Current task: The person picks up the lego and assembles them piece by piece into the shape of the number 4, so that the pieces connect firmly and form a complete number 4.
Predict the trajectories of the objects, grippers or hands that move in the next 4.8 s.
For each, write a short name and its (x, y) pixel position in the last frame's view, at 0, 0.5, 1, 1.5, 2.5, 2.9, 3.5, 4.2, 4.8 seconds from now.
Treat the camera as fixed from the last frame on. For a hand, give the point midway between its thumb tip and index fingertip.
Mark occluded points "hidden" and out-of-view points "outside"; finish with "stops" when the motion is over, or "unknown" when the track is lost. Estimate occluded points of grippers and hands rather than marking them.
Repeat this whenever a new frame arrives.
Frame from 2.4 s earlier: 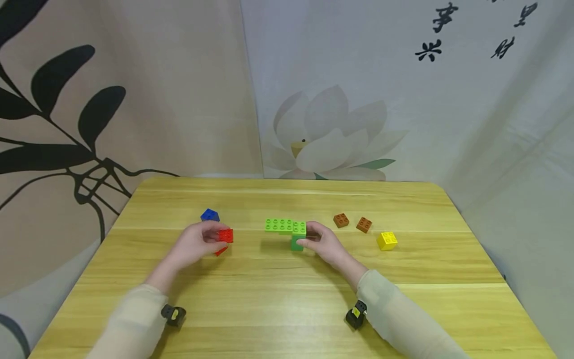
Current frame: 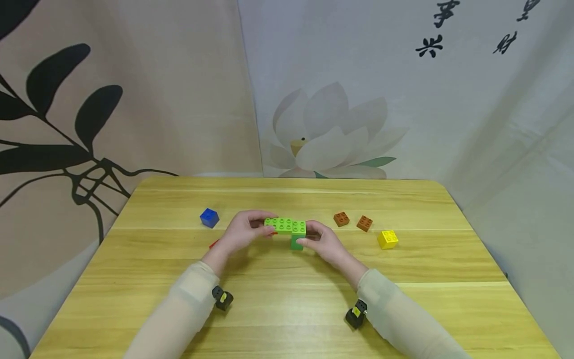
left hand: (271, 223) (268, 222) (249, 219) (226, 223) (214, 240) stops

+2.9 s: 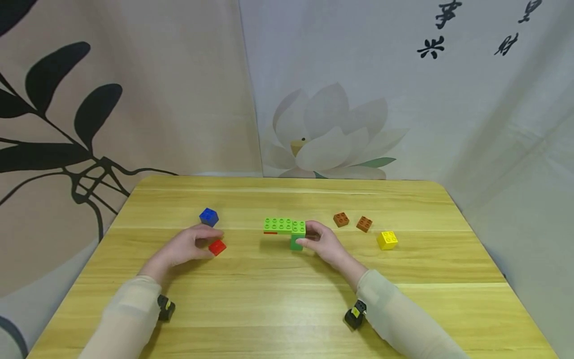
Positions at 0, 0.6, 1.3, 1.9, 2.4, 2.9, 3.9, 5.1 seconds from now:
flat red lego brick: (217, 247) (217, 248) (217, 247) (220, 243) (237, 228) (265, 215) (300, 219) (299, 223)
left hand: (214, 245) (213, 247) (213, 248) (215, 244) (232, 230) (260, 217) (295, 221) (294, 225)

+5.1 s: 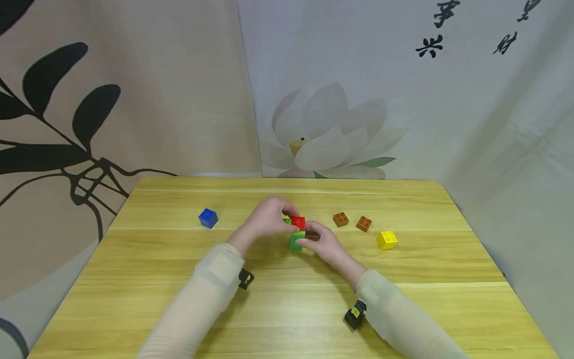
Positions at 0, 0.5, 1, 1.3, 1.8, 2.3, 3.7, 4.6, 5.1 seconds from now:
left hand: (294, 225) (294, 226) (294, 226) (293, 226) (294, 228) (293, 228) (237, 205) (203, 207) (204, 214)

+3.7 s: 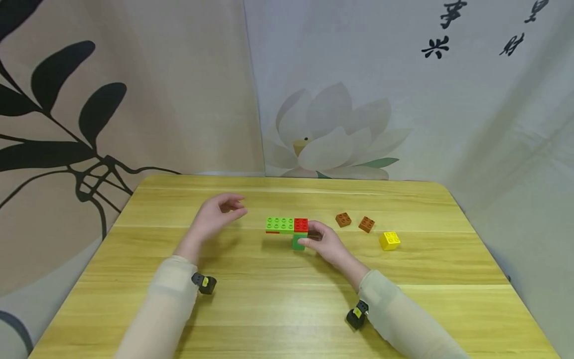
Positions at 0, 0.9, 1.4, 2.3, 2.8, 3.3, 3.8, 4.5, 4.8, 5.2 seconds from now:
blue lego brick: (212, 217) (212, 217) (212, 215) (213, 216) (217, 215) (234, 206) (264, 202) (300, 213) (302, 216) (303, 218)
left hand: (241, 204) (206, 205) (207, 212) (207, 215) (211, 211) (227, 203) (259, 197) (295, 211) (298, 214) (298, 216)

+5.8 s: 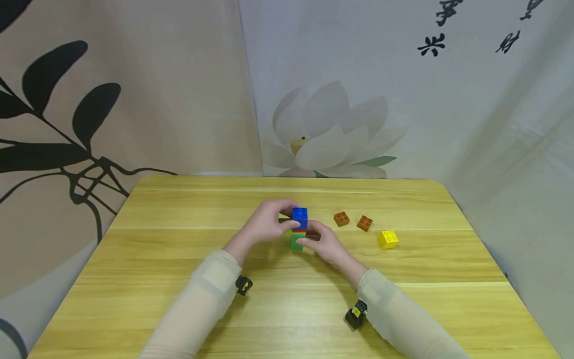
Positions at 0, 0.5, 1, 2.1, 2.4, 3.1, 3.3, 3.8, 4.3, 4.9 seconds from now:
left hand: (296, 217) (296, 217) (296, 217) (295, 216) (294, 216) (265, 216) (261, 218) (262, 223) stops
right hand: (292, 232) (292, 232) (292, 232) (292, 233) (292, 233) (307, 229) (321, 226) (355, 223) (375, 230) (380, 237)

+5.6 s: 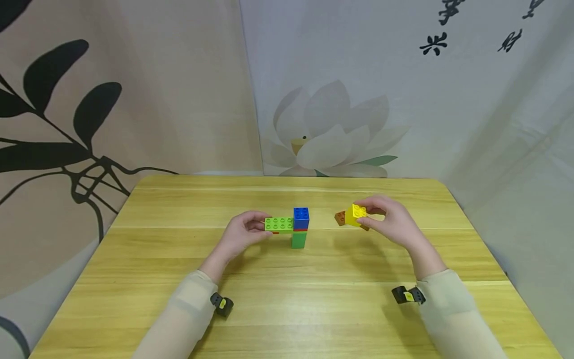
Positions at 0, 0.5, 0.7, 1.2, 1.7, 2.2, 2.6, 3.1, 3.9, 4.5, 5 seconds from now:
yellow lego brick: (355, 214) (312, 204) (297, 203) (274, 214) stops
right hand: (351, 212) (307, 202) (291, 201) (267, 212) (265, 213) stops

